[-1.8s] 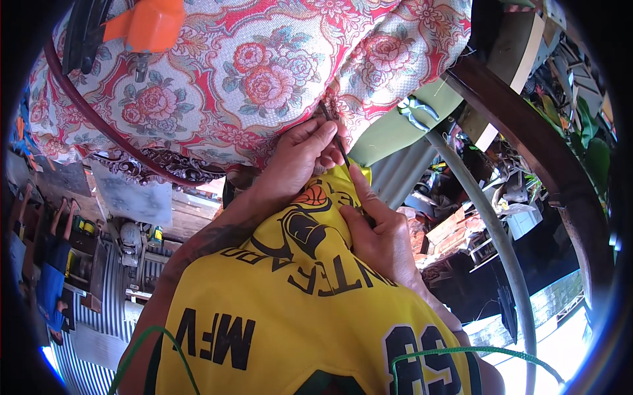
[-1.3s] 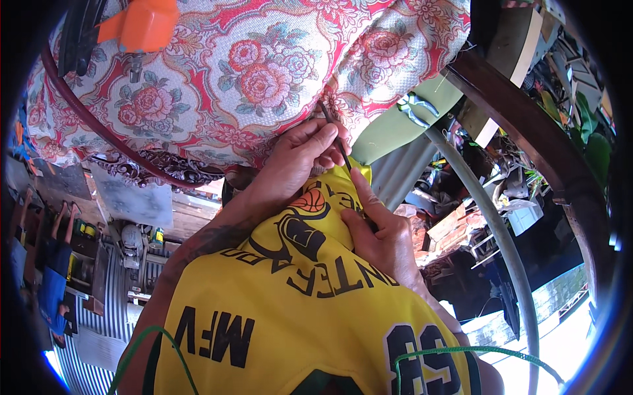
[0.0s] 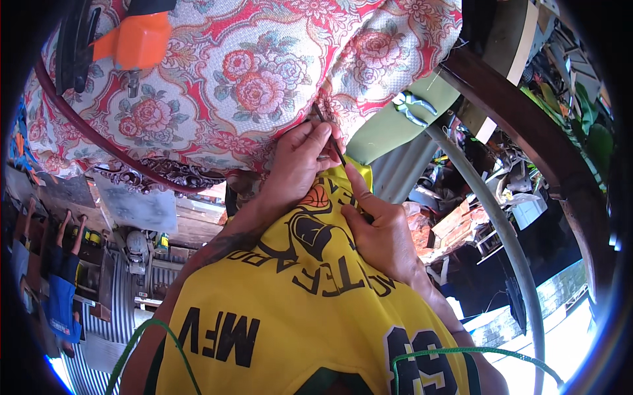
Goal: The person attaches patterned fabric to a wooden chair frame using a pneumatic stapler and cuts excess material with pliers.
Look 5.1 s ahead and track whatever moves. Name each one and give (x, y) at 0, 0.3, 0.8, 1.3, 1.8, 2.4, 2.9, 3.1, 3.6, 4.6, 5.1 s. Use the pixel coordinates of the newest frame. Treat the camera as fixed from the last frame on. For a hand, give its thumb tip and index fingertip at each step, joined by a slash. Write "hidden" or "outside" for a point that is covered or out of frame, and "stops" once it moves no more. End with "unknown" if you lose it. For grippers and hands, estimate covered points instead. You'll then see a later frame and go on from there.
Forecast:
screwdriver with yellow and black handle: (342, 160) (344, 161) (345, 155) (351, 155) (354, 149) (357, 148) (360, 146) (371, 159) (383, 149) (363, 135) (361, 167)
left hand: (325, 124)/(336, 136) (327, 123)/(338, 135) (323, 121)/(335, 130) (324, 115)/(334, 122) (323, 113)/(333, 116) (328, 114)/(334, 119) (318, 107)/(331, 116) (310, 104)/(329, 119) (362, 139)/(364, 149) (341, 121)/(351, 117) (352, 147)/(366, 152)
right hand: (346, 213)/(348, 172) (347, 211)/(350, 171) (348, 199)/(346, 161) (360, 197)/(346, 155) (364, 189)/(352, 146) (367, 188)/(354, 143) (390, 158)/(357, 138) (387, 172)/(360, 148) (388, 168)/(375, 130) (377, 162)/(367, 134) (410, 109)/(429, 92)

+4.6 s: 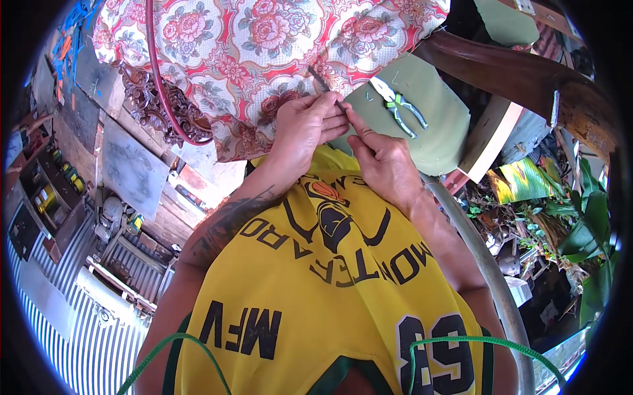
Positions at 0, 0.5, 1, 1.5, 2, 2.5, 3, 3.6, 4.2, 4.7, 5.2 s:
screwdriver with yellow and black handle: (348, 115) (337, 132) (249, 110) (265, 79) (271, 78) (272, 78) (276, 78) (277, 78) (303, 105) (317, 100) (310, 98)
green and black needle-nose pliers: (396, 104) (396, 103) (406, 126) (360, 112) (353, 107) (354, 101) (349, 112) (342, 111) (361, 113) (368, 102) (357, 110)
left hand: (330, 92)/(341, 100) (331, 104)/(345, 120) (254, 103)/(267, 104) (299, 70)/(275, 66) (300, 75)/(277, 69) (303, 72)/(280, 67) (302, 72)/(281, 67) (303, 73)/(283, 67) (326, 82)/(337, 93) (356, 71)/(352, 83) (343, 75)/(338, 90)
right hand: (356, 145)/(352, 115) (400, 114)/(420, 100) (406, 144)/(411, 153) (359, 128)/(362, 143) (356, 123)/(365, 143) (354, 107)/(364, 126) (343, 129)/(355, 149) (338, 135)/(358, 147) (379, 134)/(387, 133) (393, 116)/(398, 110) (353, 135)/(383, 121)

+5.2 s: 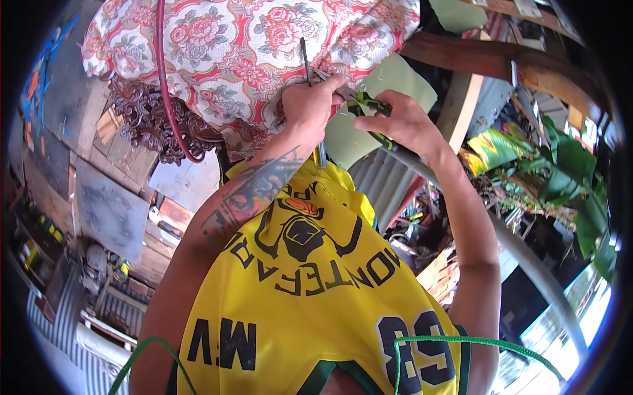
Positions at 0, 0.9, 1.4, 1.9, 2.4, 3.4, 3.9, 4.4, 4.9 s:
screwdriver with yellow and black handle: (312, 99) (291, 104) (273, 87) (303, 109) (298, 97) (276, 109) (287, 101) stops
green and black needle-nose pliers: (359, 103) (358, 108) (405, 126) (386, 103) (388, 102) (377, 131) (343, 117) (339, 115) (347, 116)
left hand: (340, 76)/(336, 90) (302, 76)/(309, 96) (296, 68)/(280, 78) (314, 96)/(310, 74) (308, 80)/(297, 79) (302, 90)/(303, 94) (313, 85)/(310, 83) (311, 85)/(306, 83) (306, 83)/(304, 87)
right hand: (360, 124)/(378, 111) (362, 129)/(367, 134) (398, 141)/(407, 136) (382, 117)/(399, 96) (389, 116)/(397, 113) (386, 139)/(381, 153) (350, 113)/(356, 139) (345, 113)/(352, 136) (353, 113)/(366, 137)

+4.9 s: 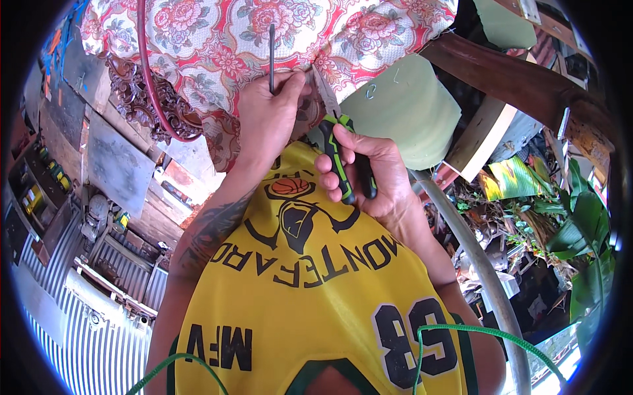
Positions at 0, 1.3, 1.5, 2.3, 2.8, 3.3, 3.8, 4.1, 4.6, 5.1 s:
screwdriver with yellow and black handle: (272, 95) (431, 173) (421, 176) hidden hidden outside stops
green and black needle-nose pliers: (336, 123) (403, 109) stops
red air hose: (148, 81) (148, 81) (148, 81) (148, 81) (148, 81) (148, 81) (165, 16) (123, 22) (145, 105) (163, 129)
left hand: (301, 76)/(302, 80) (441, 183)/(449, 171) (434, 177)/(445, 155) unknown
right hand: (343, 123)/(353, 154) (380, 182)/(385, 167) (381, 177)/(387, 166) (401, 21)/(391, 19) (380, 147)/(380, 143) (373, 105)/(374, 100) (226, 12)/(235, 5) unknown

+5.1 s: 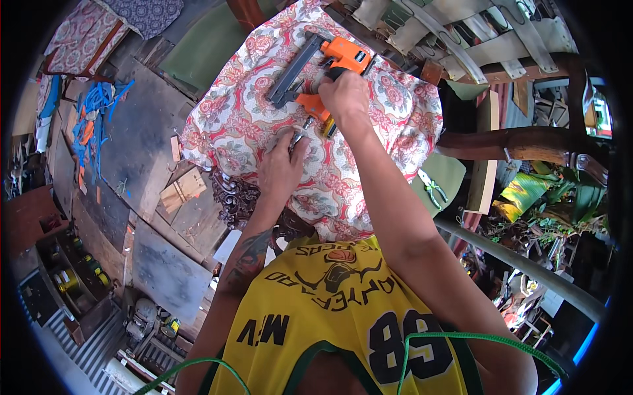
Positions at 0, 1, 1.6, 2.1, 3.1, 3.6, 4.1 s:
screwdriver with yellow and black handle: (330, 125) (330, 125) (357, 123) (345, 114) stops
orange and black pneumatic stapler: (325, 76) (327, 67) (326, 76) (324, 73) (493, 188) (461, 198) (439, 186)
red air hose: (276, 234) (278, 244) (278, 208) (273, 197) (427, 242) (423, 235) (422, 235)
left hand: (306, 140)/(294, 131) (316, 115)/(301, 115) (307, 117)/(291, 116) (300, 68)/(273, 61) (372, 158)/(370, 144) (376, 168)/(370, 145) (377, 192)/(377, 173)
right hand: (326, 82)/(338, 87) (326, 78)/(337, 80) (358, 104)/(365, 114) (324, 73)/(329, 84) (487, 216)/(485, 211) (457, 226)/(457, 214) (437, 211)/(434, 198)

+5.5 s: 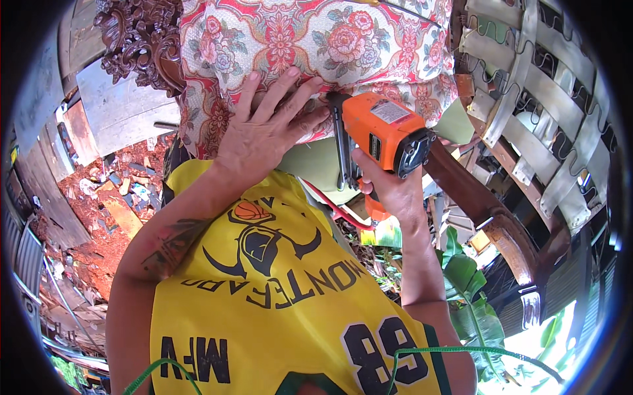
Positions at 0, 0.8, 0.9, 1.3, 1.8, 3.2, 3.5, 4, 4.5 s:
orange and black pneumatic stapler: (378, 138) (378, 139) (377, 141) (376, 140) (375, 139) (374, 143) (373, 138) (365, 144) (368, 144)
red air hose: (331, 206) (329, 209) (332, 208) (338, 202) (344, 206) (350, 224) (350, 227) hidden hidden
left hand: (297, 129)/(324, 110) (305, 133)/(321, 111) (306, 134)/(321, 111) (306, 131)/(319, 111) (294, 139)/(315, 119) (298, 151)/(318, 127) (302, 149)/(319, 126) (302, 148)/(312, 131) (302, 149)/(303, 139)
right hand: (353, 162)/(361, 140) (350, 163)/(358, 142) (350, 164)/(358, 143) (350, 162)/(357, 142) (354, 161)/(358, 140) (348, 165)/(354, 146) (346, 163)/(351, 142) (336, 163)/(342, 142) (337, 163)/(346, 143)

